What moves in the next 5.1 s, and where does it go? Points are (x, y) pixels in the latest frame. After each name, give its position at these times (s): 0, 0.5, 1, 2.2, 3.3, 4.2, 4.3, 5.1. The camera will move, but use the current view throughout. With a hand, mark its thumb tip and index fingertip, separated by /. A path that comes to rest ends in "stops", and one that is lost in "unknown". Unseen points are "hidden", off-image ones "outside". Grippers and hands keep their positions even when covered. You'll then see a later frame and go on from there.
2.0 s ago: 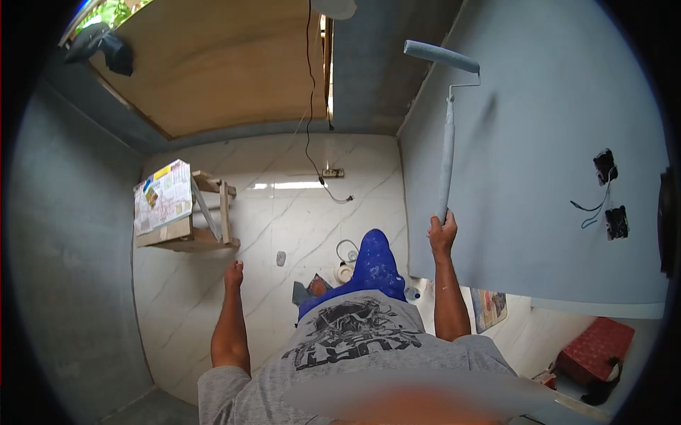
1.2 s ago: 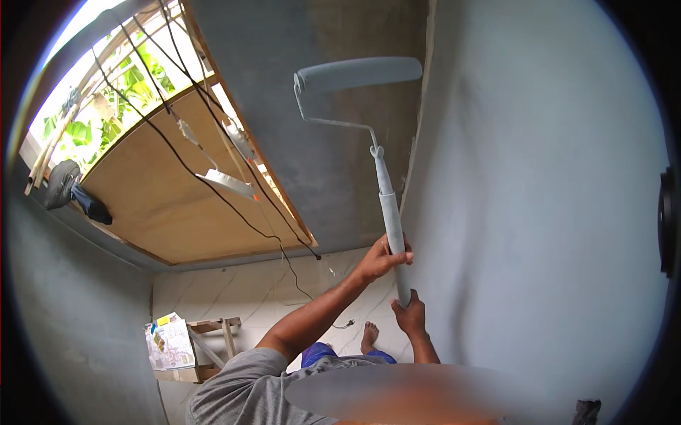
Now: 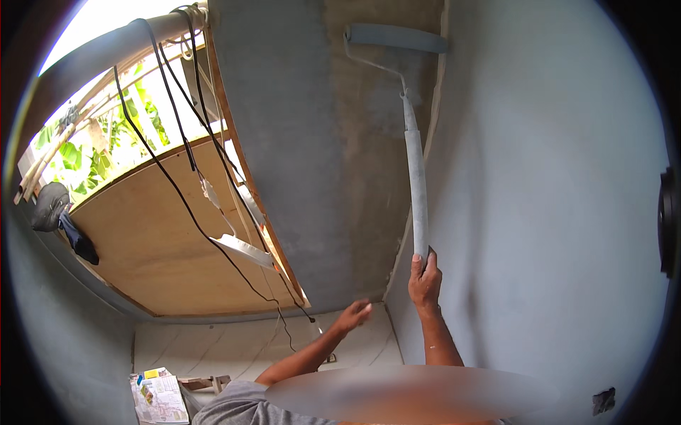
paint roller with extension handle: (412, 136) (423, 52) (409, 150) (400, 180) (416, 39) (426, 18) (419, 45) (402, 127)
left hand: (370, 306)/(368, 301) (325, 351)/(322, 354) (358, 328)/(353, 328) (378, 310)/(371, 307) (309, 359)/(306, 366) (312, 353)/(310, 357) (330, 340)/(325, 343) (334, 353)/(328, 357)
right hand: (418, 254)/(424, 246) (433, 179)/(440, 181) (414, 253)/(421, 256) (408, 273)/(416, 276) (425, 159)/(431, 168) (422, 122)/(430, 134) (422, 164)/(430, 173) (403, 232)/(411, 235)

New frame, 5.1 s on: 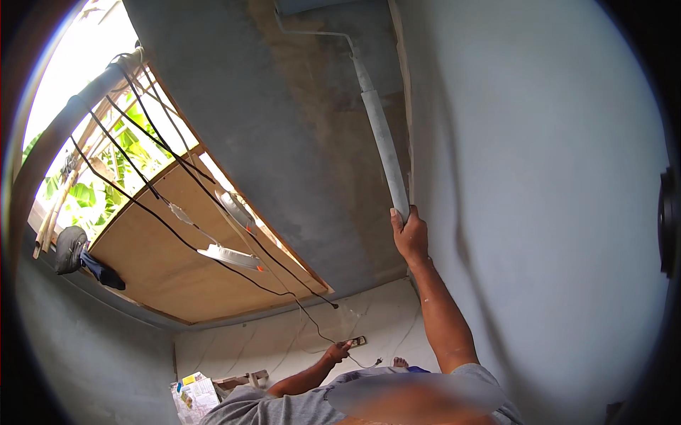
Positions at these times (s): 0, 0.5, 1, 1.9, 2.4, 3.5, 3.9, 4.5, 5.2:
paint roller with extension handle: (370, 98) (380, 154) (392, 234) outside (295, 66) (347, 148) outside (320, 22) (380, 204)
left hand: (352, 340)/(348, 343) (368, 307)/(366, 309) (413, 277)/(403, 269) outside/(285, 0) (326, 132)/(332, 138) (369, 205)/(362, 196) (314, 9)/(318, 16) (354, 81)/(352, 86) (397, 252)/(392, 245)
right hand: (392, 211)/(403, 212) (397, 249)/(408, 247) (409, 310)/(419, 303) (303, 54)/(329, 74) (340, 199)/(354, 198) (377, 250)/(385, 245) (332, 72)/(346, 89) (371, 144)/(378, 149) (401, 292)/(409, 290)

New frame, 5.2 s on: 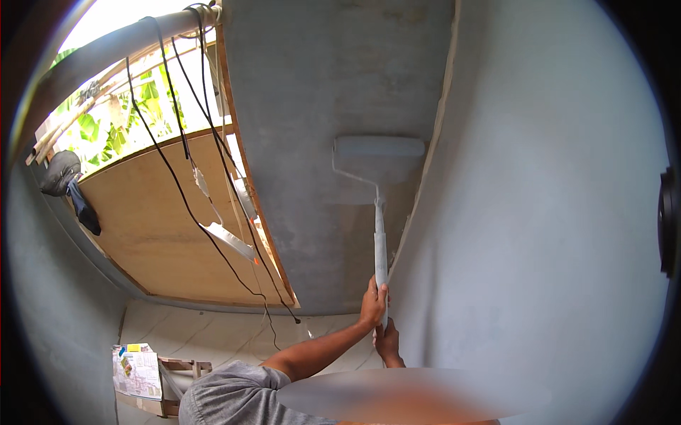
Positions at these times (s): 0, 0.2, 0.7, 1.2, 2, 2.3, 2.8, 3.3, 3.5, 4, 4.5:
paint roller with extension handle: (380, 236) (389, 176) outside (387, 110) (375, 286) (389, 232) (378, 291) (390, 259) (394, 231) (390, 271) (379, 302)
left hand: (385, 284)/(381, 276) (393, 235)/(388, 226) (408, 22)/(404, 31) (393, 170)/(388, 173) (385, 321)/(379, 324) (401, 276)/(392, 279) (390, 323)/(382, 326) (402, 296)/(393, 300) (406, 272)/(397, 275) (401, 307)/(391, 309) (388, 329)/(387, 336)
right hand: (377, 322)/(383, 322) (385, 280)/(382, 284) (401, 80)/(399, 99) (381, 214)/(383, 221) (377, 352)/(380, 359) (389, 311)/(390, 314) (382, 353)/(384, 359) (391, 328)/(392, 335) (394, 307)/(395, 311) (389, 337)/(391, 342) (384, 367)/(389, 371)

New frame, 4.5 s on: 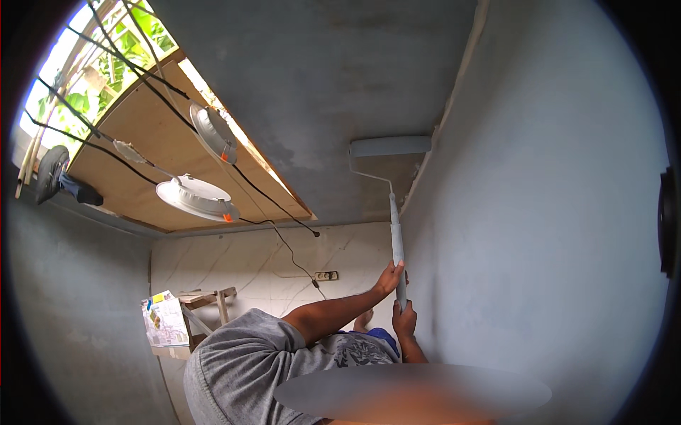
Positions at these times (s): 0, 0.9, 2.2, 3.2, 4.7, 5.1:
paint roller with extension handle: (396, 226) (389, 173) outside (354, 19) outside (390, 162)
left hand: (403, 260)/(402, 267) (391, 219)/(390, 224) (392, 19)/(391, 42) (363, 84)/(367, 98) outside (397, 207)/(394, 211)
right hand: (396, 301)/(402, 304) (380, 262)/(390, 263) (385, 114)/(398, 120) (360, 166)/(362, 165) (384, 78)/(389, 88) (384, 250)/(391, 248)

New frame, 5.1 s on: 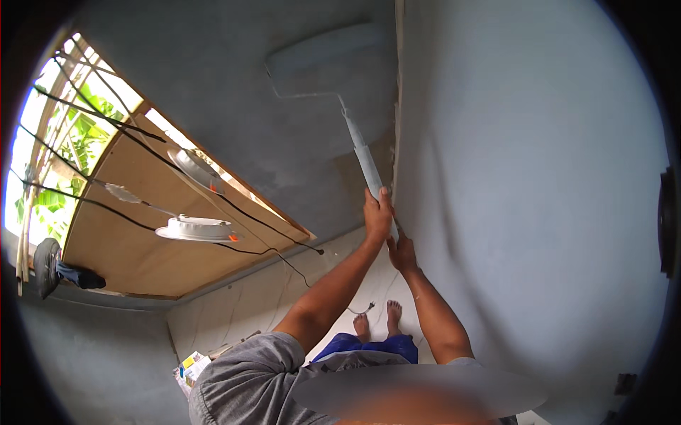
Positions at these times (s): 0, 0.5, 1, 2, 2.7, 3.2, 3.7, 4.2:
paint roller with extension handle: (362, 151) (376, 234) (378, 244) (384, 200) (377, 182) (387, 241) (385, 251) (380, 234)
left hand: (383, 187)/(382, 193) (390, 255)/(390, 261) (389, 259)/(390, 264) (395, 224)/(395, 226) (389, 204)/(385, 203) (396, 252)/(392, 254) (394, 258)/(393, 262) (389, 249)/(388, 251)
right hand: (386, 234)/(392, 231) (395, 288)/(399, 292) (394, 286)/(400, 290) (397, 245)/(399, 245) (389, 228)/(392, 224) (399, 278)/(403, 281) (399, 284)/(405, 290) (393, 276)/(398, 279)

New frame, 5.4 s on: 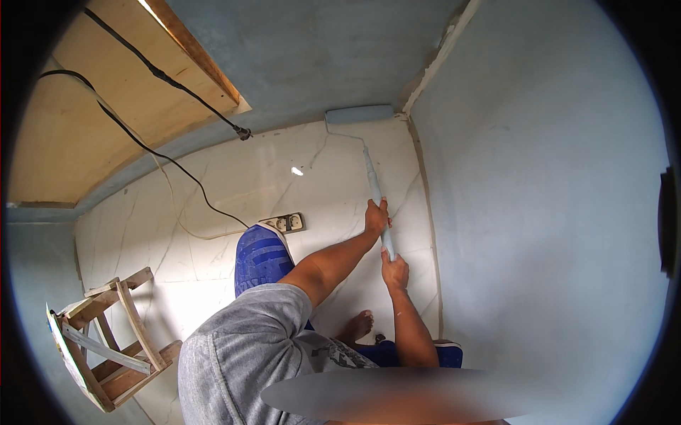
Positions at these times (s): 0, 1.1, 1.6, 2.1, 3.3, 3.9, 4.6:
paint roller with extension handle: (373, 181) hidden (392, 128) (401, 165) (393, 174) (408, 172) (413, 168)
left hand: (385, 196)/(381, 206) outside (409, 165)/(398, 168) (420, 205)/(410, 197) (406, 190)/(400, 195) (421, 187)/(417, 195) (429, 185)/(425, 193)
right hand: (384, 249)/(391, 261) (416, 57)/(419, 65) (392, 225)/(398, 234) (397, 266)/(407, 269) (407, 260)/(413, 255) (429, 265)/(433, 259) (441, 267)/(444, 259)

